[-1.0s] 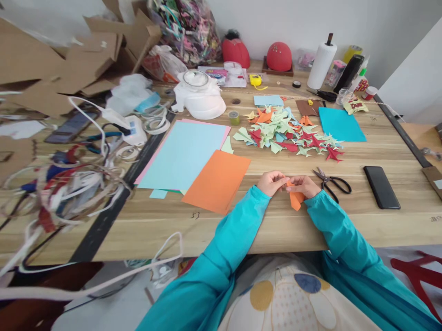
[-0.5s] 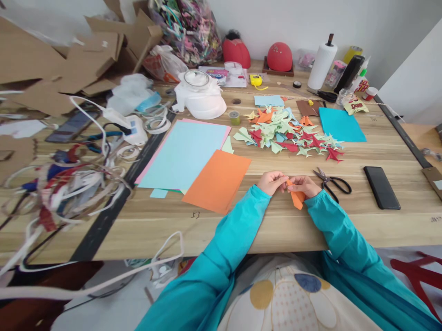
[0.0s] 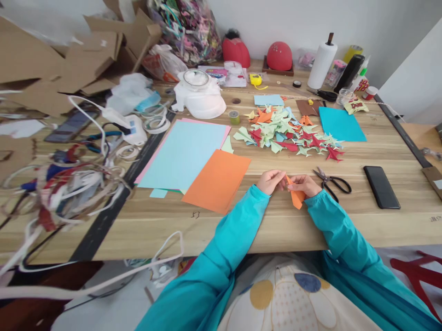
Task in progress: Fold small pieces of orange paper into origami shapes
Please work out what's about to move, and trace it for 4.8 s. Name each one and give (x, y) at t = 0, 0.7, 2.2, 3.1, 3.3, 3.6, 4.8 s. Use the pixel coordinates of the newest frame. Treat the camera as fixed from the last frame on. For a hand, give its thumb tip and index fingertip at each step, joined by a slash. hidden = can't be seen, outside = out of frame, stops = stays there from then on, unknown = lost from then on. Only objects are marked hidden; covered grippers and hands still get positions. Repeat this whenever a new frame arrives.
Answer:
small folded orange paper: (296, 197) (295, 195) (298, 196) (294, 188) (293, 188) (291, 184) (298, 176)
right hand: (288, 188)/(289, 187) (288, 184)/(288, 186) (288, 186)/(292, 187) (289, 183)/(288, 177) (289, 180)/(288, 177) (289, 182)/(287, 174) (290, 182)/(291, 177)

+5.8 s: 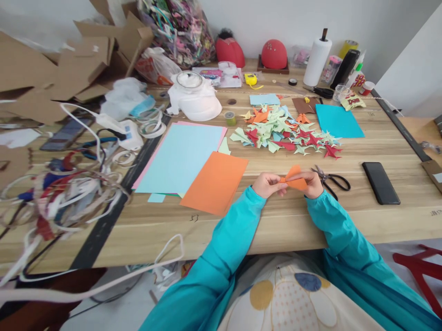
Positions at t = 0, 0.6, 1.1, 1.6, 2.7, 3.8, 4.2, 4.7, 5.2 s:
small folded orange paper: (295, 178) (290, 171) (296, 173) (297, 172) (296, 175) (296, 172) (293, 174) (293, 173) (298, 169)
right hand: (290, 185)/(287, 181) (299, 179)/(294, 159) (287, 182)/(287, 182) (289, 178)/(290, 181) (301, 168)/(299, 179) (290, 173)/(292, 176) (295, 170)/(296, 183) (289, 174)/(291, 181) (290, 174)/(292, 178)

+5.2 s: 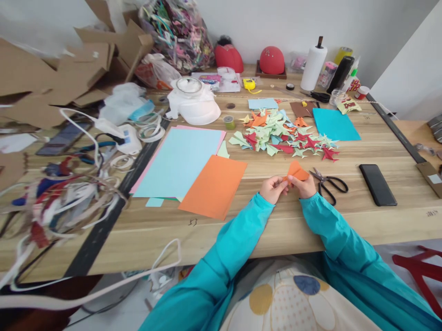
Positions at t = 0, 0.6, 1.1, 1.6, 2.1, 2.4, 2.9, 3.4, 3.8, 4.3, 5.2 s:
small folded orange paper: (296, 172) (298, 173) (304, 170) stops
right hand: (288, 177)/(290, 180) (289, 176)/(290, 180) (295, 170)/(295, 175) (291, 173)/(294, 184) unknown

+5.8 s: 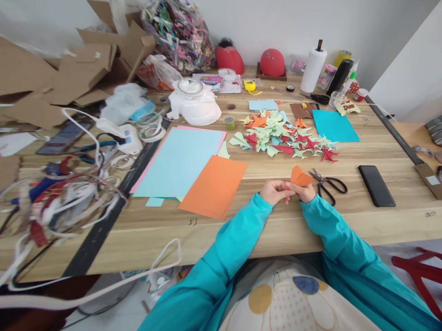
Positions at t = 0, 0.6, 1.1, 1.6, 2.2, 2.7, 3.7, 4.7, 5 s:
small folded orange paper: (299, 177) (298, 176) (295, 176) (292, 179) (290, 180) (292, 180) (278, 175) (267, 178) (267, 177)
left hand: (297, 193)/(288, 195) (296, 189)/(287, 194) (294, 187)/(291, 193) (295, 187)/(292, 191) (294, 188)/(290, 191) (295, 190)/(291, 193) (276, 187)/(280, 174) (279, 183)/(278, 183) (279, 181)/(278, 183)
right hand: (286, 183)/(293, 189) (290, 178)/(291, 187) (289, 179)/(290, 188) (290, 178)/(293, 188) (291, 176)/(291, 182) (292, 174)/(290, 183) (290, 179)/(291, 178) (279, 181)/(279, 180) (278, 182)/(280, 179)

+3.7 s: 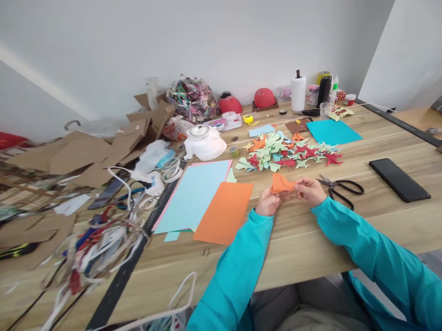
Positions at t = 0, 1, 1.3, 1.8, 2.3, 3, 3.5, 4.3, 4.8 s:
small folded orange paper: (282, 185) (273, 190) (272, 190) (273, 188) (273, 189) (275, 194) (274, 195) (274, 196) (277, 193)
left hand: (282, 197)/(284, 184) (284, 192)/(284, 194) (283, 191)/(284, 194) (282, 192)/(282, 185) (283, 191)/(282, 195) (284, 195)/(283, 193) (284, 195)/(284, 191) (285, 195)/(284, 194) (285, 193)/(286, 186)
right hand: (294, 186)/(296, 185) (284, 191)/(285, 191) (284, 192)/(286, 189) (285, 190)/(289, 187) (284, 192)/(286, 189) (285, 193)/(287, 192) (286, 193)/(287, 192) (285, 193)/(287, 193) (289, 188)/(291, 188)

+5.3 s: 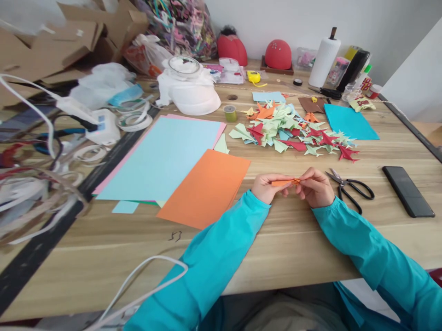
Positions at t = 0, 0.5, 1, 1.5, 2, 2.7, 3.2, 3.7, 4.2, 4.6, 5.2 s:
small folded orange paper: (284, 182) (285, 182) (283, 185) (284, 185) (283, 186) (284, 186) (285, 184) (279, 197) (282, 197) (280, 198) (280, 203)
left hand: (295, 184)/(294, 178) (287, 183)/(294, 177) (296, 192)/(294, 178) (295, 194)/(295, 181) (294, 192)/(292, 186) (293, 189)/(289, 188) (292, 186)/(290, 184) (294, 186)/(296, 187) (299, 186)/(296, 184) (298, 185)/(298, 184) (301, 188)/(299, 190)
right hand: (300, 181)/(303, 180) (303, 179)/(305, 179) (300, 188)/(300, 189) (298, 192)/(294, 195) (297, 191)/(292, 193) (290, 192)/(289, 188) (293, 188)/(292, 181) (296, 187)/(294, 183) stops

